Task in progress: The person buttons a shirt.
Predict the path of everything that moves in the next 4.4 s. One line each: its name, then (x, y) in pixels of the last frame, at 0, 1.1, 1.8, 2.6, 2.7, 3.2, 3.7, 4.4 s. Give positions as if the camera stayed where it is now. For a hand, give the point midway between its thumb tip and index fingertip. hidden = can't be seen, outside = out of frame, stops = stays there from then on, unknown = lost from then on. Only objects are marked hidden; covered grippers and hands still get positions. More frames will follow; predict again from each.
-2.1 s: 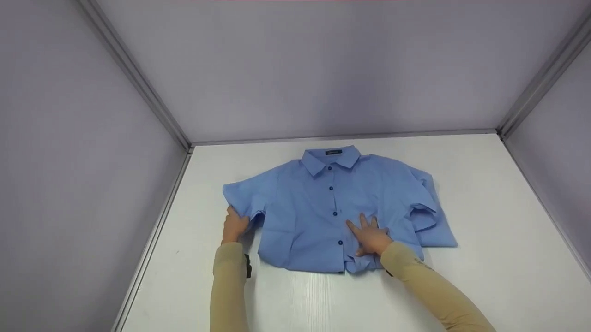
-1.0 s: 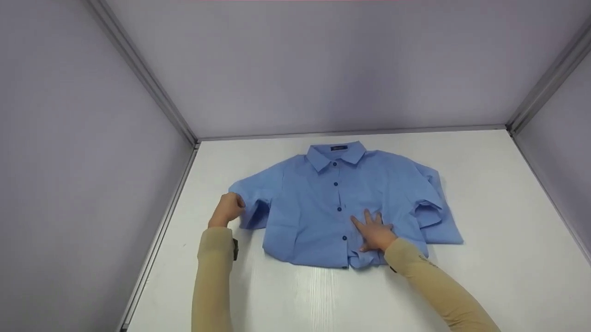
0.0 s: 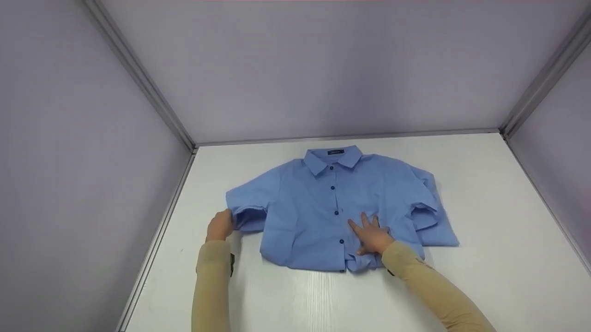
left hand: (231, 221) (226, 176) (218, 221) (309, 237) (311, 242) (306, 253) stops
right hand: (352, 238) (352, 237) (352, 238) (353, 238) (355, 238) (419, 211) (444, 229) (485, 178)

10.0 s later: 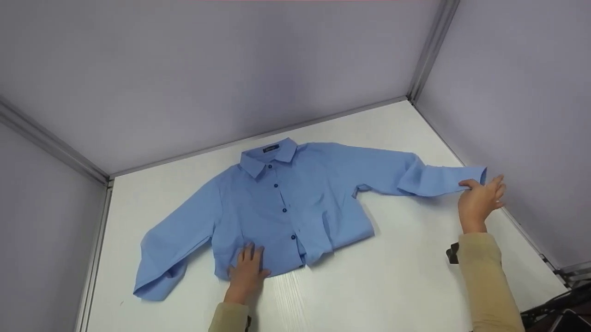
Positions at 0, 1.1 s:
right hand: (467, 187) (484, 161)

